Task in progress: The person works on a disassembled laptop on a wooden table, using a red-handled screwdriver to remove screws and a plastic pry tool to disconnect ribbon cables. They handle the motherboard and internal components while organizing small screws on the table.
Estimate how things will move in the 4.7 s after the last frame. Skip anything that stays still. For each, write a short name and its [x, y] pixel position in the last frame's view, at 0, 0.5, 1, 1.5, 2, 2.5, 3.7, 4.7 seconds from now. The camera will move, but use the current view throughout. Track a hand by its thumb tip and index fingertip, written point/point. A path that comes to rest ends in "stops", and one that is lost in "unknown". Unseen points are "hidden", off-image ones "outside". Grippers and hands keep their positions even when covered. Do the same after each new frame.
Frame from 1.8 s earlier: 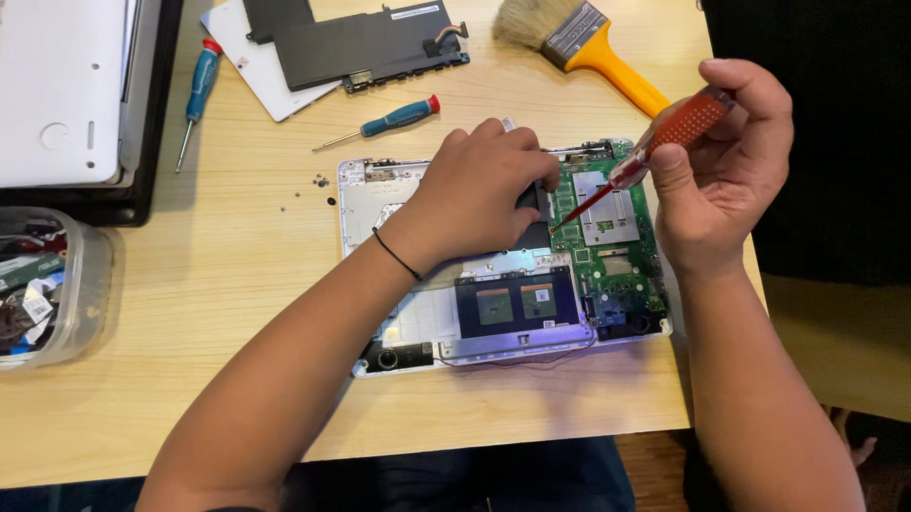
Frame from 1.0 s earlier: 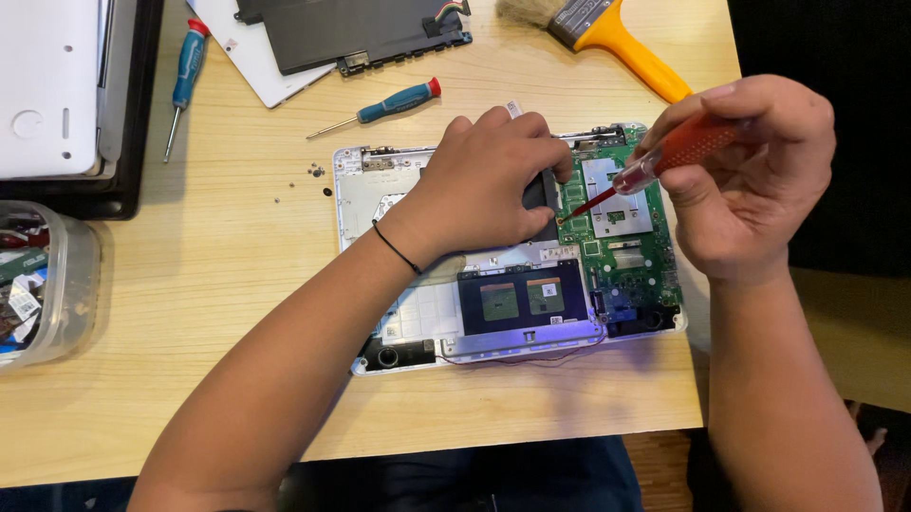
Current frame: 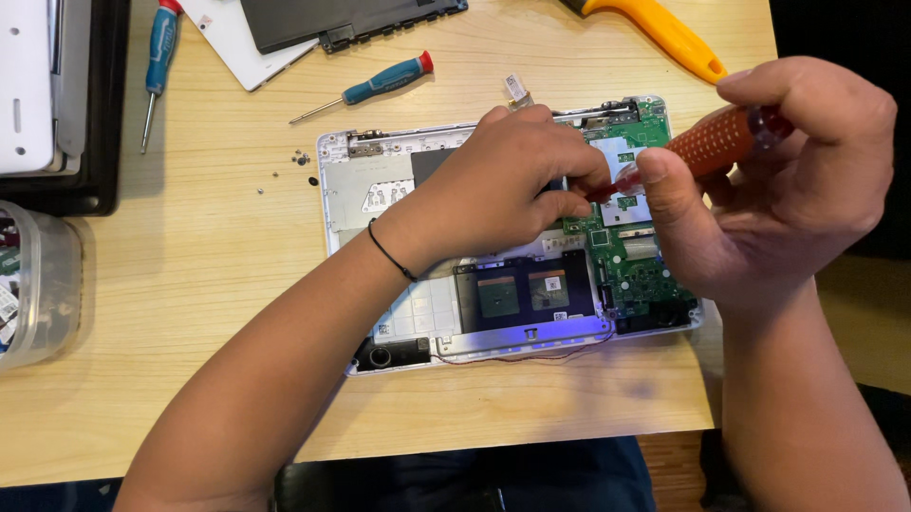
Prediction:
red-handled screwdriver: [683, 158] [612, 181] [620, 184] [613, 185] [618, 174] hidden [634, 173] hidden
left hand: [590, 211]/[595, 203] [570, 204]/[572, 213] [598, 227]/[591, 198] [622, 202]/[610, 193] [638, 207]/[625, 176] [636, 196]/[613, 173] [639, 209]/[615, 175] [631, 204]/[625, 187]
right hand: [659, 153]/[751, 84] [604, 174]/[674, 192] [672, 173]/[637, 171] [641, 181]/[645, 175] [638, 158]/[676, 176] [657, 182]/[672, 139] [656, 214]/[629, 162] [623, 158]/[672, 134]

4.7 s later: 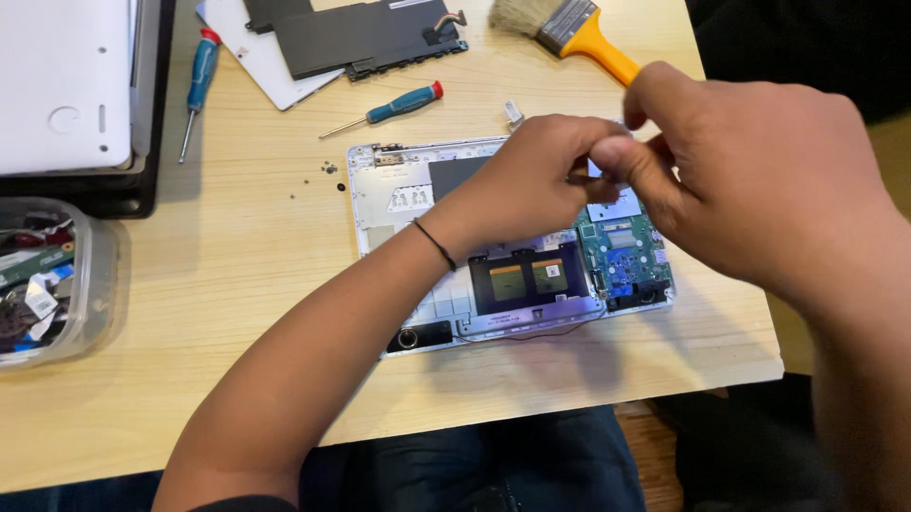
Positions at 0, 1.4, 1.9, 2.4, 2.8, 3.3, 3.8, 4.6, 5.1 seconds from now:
red-handled screwdriver: hidden [612, 135] [601, 159] [602, 159] [607, 147] [614, 130] [647, 73] [614, 86] [613, 89]
left hand: [621, 192]/[616, 178] [615, 187]/[592, 142] [615, 188]/[614, 146] [605, 167]/[613, 152] [609, 156]/[615, 148] [560, 205]/[571, 182] [413, 113]/[426, 106] [257, 161]/[293, 143] [336, 127]/[344, 119]

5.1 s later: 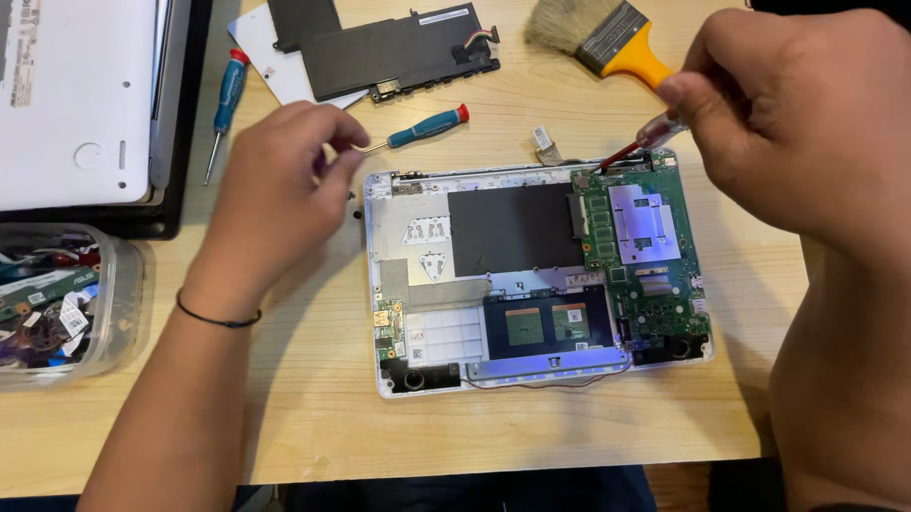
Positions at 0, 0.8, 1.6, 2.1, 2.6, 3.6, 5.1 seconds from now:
red-handled screwdriver: [660, 131] [660, 123] [658, 124] [663, 118] [687, 96] [684, 113] hidden
left hand: [356, 162]/[365, 156] [667, 138]/[648, 140] [651, 143]/[645, 123] [658, 140]/[666, 125] [660, 149]/[663, 121] [646, 165]/[636, 114] [294, 177]/[304, 168]
right hand: [677, 84]/[703, 96] [674, 98]/[722, 114] [673, 98]/[687, 95] [703, 101]/[665, 101] [673, 83]/[695, 71] [671, 119]/[696, 102] unknown

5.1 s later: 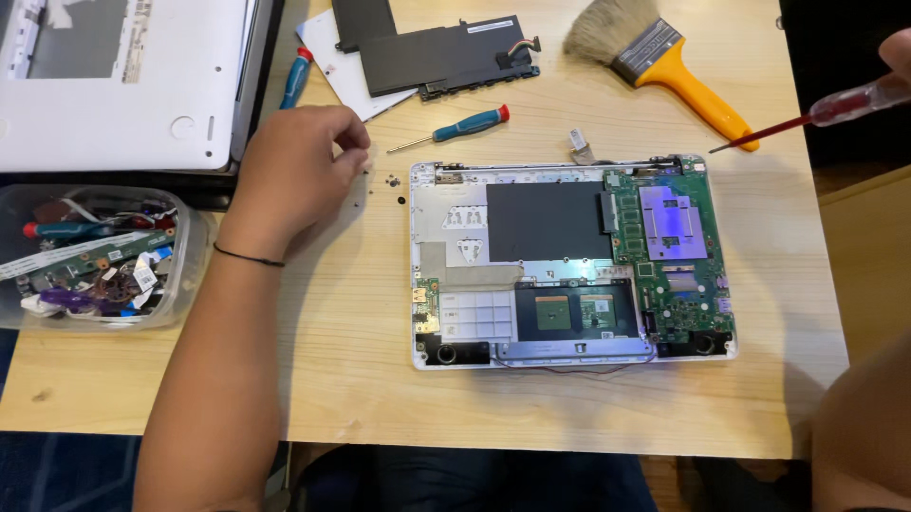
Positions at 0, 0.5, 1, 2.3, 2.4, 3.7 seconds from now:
red-handled screwdriver: hidden hidden [818, 129] [782, 127] stops
left hand: [355, 158]/[365, 150] [341, 166]/[347, 162] [355, 172]/[344, 183] [343, 164]/[338, 173] [340, 163]/[339, 171] [753, 149]/[767, 124]

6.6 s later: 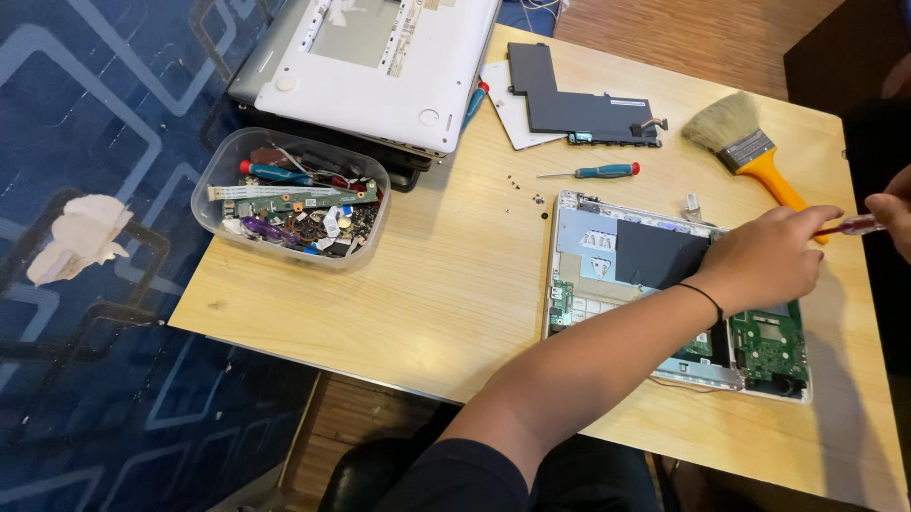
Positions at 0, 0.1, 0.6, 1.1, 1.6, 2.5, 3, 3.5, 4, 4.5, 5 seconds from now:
left hand: [815, 248]/[839, 213] [809, 243]/[834, 222] [770, 240]/[806, 220] [802, 245]/[836, 207] [833, 226]/[853, 226] [835, 227]/[869, 221] [851, 231]/[860, 221] [834, 209]/[861, 219] [864, 233]/[863, 217] [873, 226]/[842, 206] [869, 218]/[882, 207]
right hand: [872, 192]/[880, 201] [870, 196]/[889, 206] [870, 190]/[895, 203] [843, 173]/[859, 174] [862, 183]/[864, 183] [891, 213]/[866, 197] [869, 210]/[883, 192] [884, 207]/[881, 179] [906, 223]/[871, 192] [857, 194]/[858, 173] [880, 192]/[881, 165]

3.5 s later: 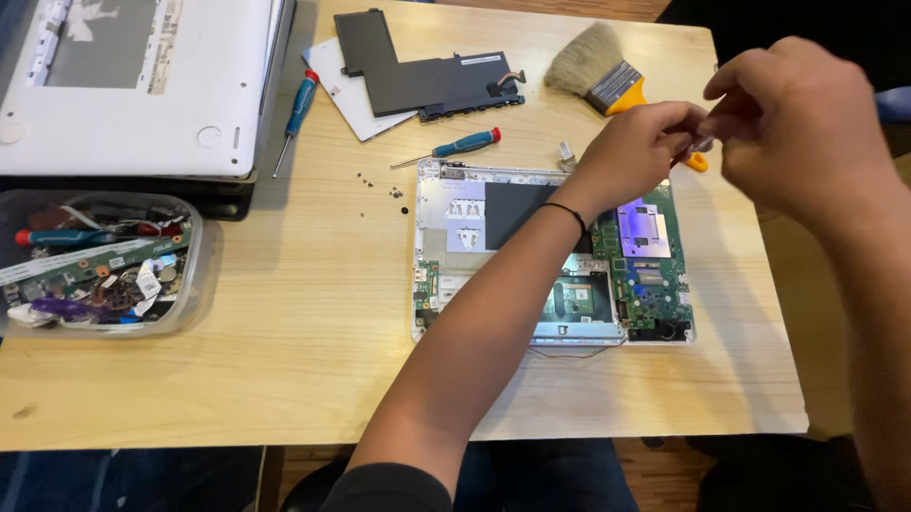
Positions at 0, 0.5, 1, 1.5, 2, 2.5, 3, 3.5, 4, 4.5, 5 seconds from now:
red-handled screwdriver: [700, 144] [709, 143] [704, 136] [714, 132] [719, 133] [727, 132] [732, 123] [738, 114] [744, 104] [750, 78] [733, 121]
left hand: [684, 137]/[710, 143] [713, 157]/[711, 140] [721, 148]/[689, 132] [717, 140]/[728, 125] [713, 147]/[721, 140] [727, 140]/[727, 130] [713, 148]/[732, 129] [677, 153]/[726, 119] [718, 139]/[740, 108] [741, 125]/[720, 108] [726, 150]/[739, 121]
right hand: [729, 125]/[719, 97] [750, 139]/[713, 112] [702, 117]/[700, 93] [723, 110]/[718, 81] [737, 112]/[725, 91] [731, 89]/[751, 97] [721, 105]/[748, 126] [783, 133]/[711, 113] [747, 109]/[738, 97] [741, 83]/[786, 76] [803, 139]/[749, 84]

